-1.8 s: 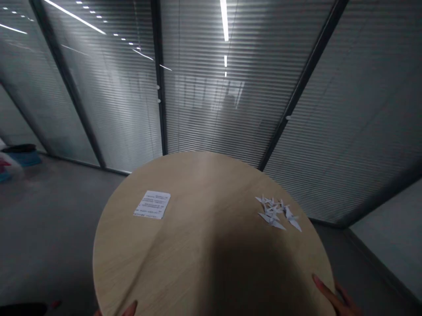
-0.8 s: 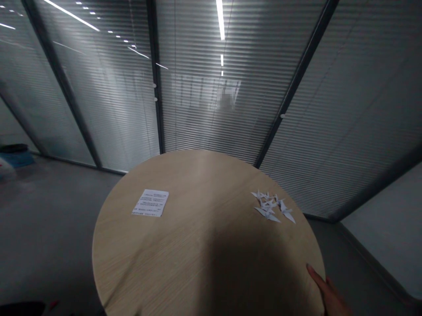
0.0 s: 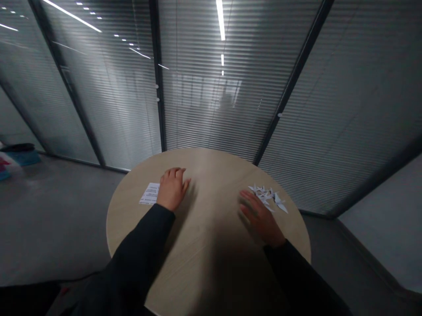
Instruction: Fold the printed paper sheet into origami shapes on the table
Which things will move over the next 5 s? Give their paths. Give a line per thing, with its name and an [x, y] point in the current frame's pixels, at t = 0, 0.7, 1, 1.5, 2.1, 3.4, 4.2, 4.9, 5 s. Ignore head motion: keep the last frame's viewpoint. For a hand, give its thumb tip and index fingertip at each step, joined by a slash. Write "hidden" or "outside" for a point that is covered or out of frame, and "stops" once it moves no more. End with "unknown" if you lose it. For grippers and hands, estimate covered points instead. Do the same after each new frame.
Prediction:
printed paper sheet: [150, 194] [172, 190] [175, 192] [173, 195] stops
left hand: [188, 180]/[185, 172] [185, 198]/[182, 192] [194, 198]/[190, 187] [208, 217]/[207, 204] [205, 215]/[203, 201] unknown
right hand: [243, 205]/[240, 193] [215, 212]/[213, 202] [217, 209]/[216, 200] [217, 212]/[218, 200] unknown

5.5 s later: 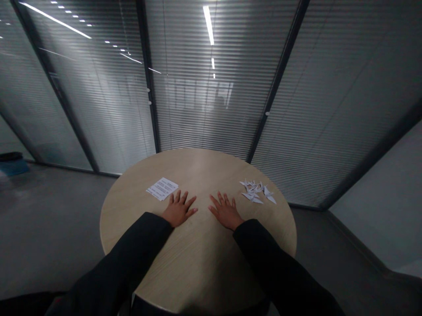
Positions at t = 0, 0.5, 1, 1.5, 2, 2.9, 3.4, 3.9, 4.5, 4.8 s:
printed paper sheet: [162, 189] [162, 189] [161, 185] [164, 185] [169, 182] [199, 191] [196, 194] [208, 198] [196, 192] [202, 195]
left hand: [196, 210]/[195, 197] [196, 210]/[196, 197] [178, 194]/[175, 185] [170, 191]/[168, 191] [170, 185]/[169, 182] [190, 184]/[198, 186] [196, 192]/[194, 184] [205, 200]/[206, 198] [196, 193]/[198, 191] [196, 188]/[195, 184]

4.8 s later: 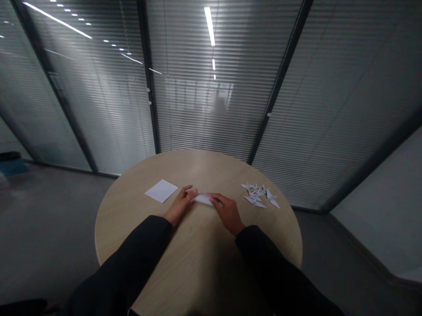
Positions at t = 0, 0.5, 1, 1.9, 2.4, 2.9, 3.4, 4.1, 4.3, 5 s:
printed paper sheet: [203, 199] [206, 205] [208, 208] [210, 207] [210, 201] [212, 201] [211, 200] [208, 200] [205, 199] [200, 197]
left hand: [197, 191]/[196, 187] [204, 203]/[204, 204] [205, 205]/[205, 206] [205, 205]/[204, 203] [203, 197]/[199, 194] [202, 194]/[199, 194] [201, 192]/[199, 189] [205, 196]/[202, 202] [203, 195]/[201, 199] [200, 193]/[198, 197]
right hand: [211, 199]/[205, 196] [209, 202]/[208, 197] [210, 198]/[209, 197] [212, 197]/[211, 198] [216, 193]/[216, 194] [217, 192]/[217, 193] [217, 192]/[217, 193] [215, 193]/[215, 194] [213, 193]/[213, 194] [207, 201]/[210, 201]

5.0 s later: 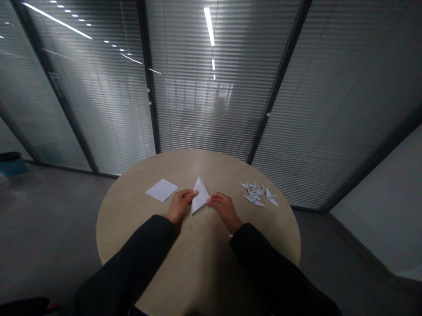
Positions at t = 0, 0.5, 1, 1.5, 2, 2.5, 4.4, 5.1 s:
printed paper sheet: [200, 196] [200, 194] [204, 194] [204, 194] [208, 192] [207, 192] [197, 206] [195, 211]
left hand: [200, 192]/[198, 196] [197, 192]/[195, 200] [200, 194]/[200, 201] [202, 196]/[198, 204] [200, 198]/[198, 202] [199, 196]/[194, 204] [202, 191]/[204, 197] [199, 187]/[200, 191]
right hand: [206, 200]/[209, 200] [206, 201]/[208, 200] [208, 199]/[208, 199] [207, 200]/[208, 200] [212, 198]/[212, 198] [211, 198]/[212, 198] [205, 207]/[205, 209] [202, 211]/[203, 212]

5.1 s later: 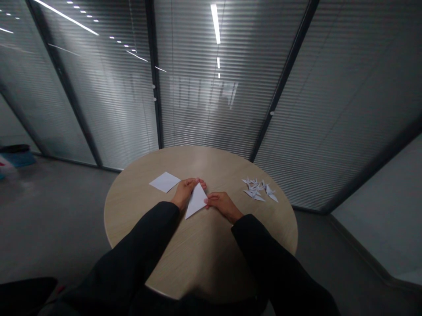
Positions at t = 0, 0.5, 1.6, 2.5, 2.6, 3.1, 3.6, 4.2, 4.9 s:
printed paper sheet: [196, 201] [198, 199] [205, 184] [211, 195] [210, 195] [210, 196] [208, 190] [205, 190] [204, 190]
left hand: [201, 179]/[203, 182] [197, 176]/[201, 183] [206, 187]/[206, 190] [213, 197]/[208, 198] [213, 197]/[208, 198] [212, 196]/[208, 199] [209, 189]/[205, 188] [207, 184]/[204, 187] [204, 183]/[202, 187]
right hand: [204, 201]/[205, 202] [206, 199]/[206, 200] [209, 192]/[206, 194] [213, 188]/[214, 187] [213, 188]/[214, 191] [213, 188]/[214, 189] [215, 187]/[216, 188] [213, 188]/[215, 190] [212, 190]/[213, 193]

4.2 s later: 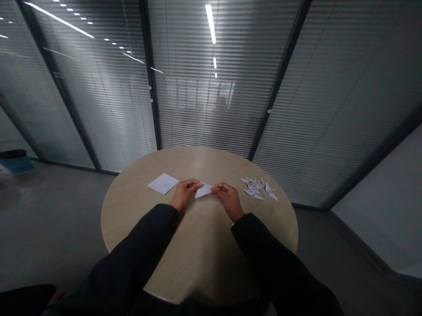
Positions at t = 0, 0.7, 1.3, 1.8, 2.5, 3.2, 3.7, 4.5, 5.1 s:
printed paper sheet: [203, 190] [202, 190] [203, 188] [207, 201] [208, 206] [208, 202] [210, 200] stops
left hand: [204, 184]/[202, 187] [202, 183]/[200, 187] [204, 186]/[202, 188] [206, 198]/[206, 200] [209, 202]/[206, 204] [209, 197]/[205, 202] [211, 195]/[208, 200] [209, 199]/[208, 204] [211, 200]/[207, 203]
right hand: [211, 188]/[213, 189] [210, 190]/[211, 193] [210, 189]/[211, 192] [208, 194]/[205, 194] [208, 196]/[206, 197] [208, 194]/[207, 194] [211, 190]/[210, 192] stops

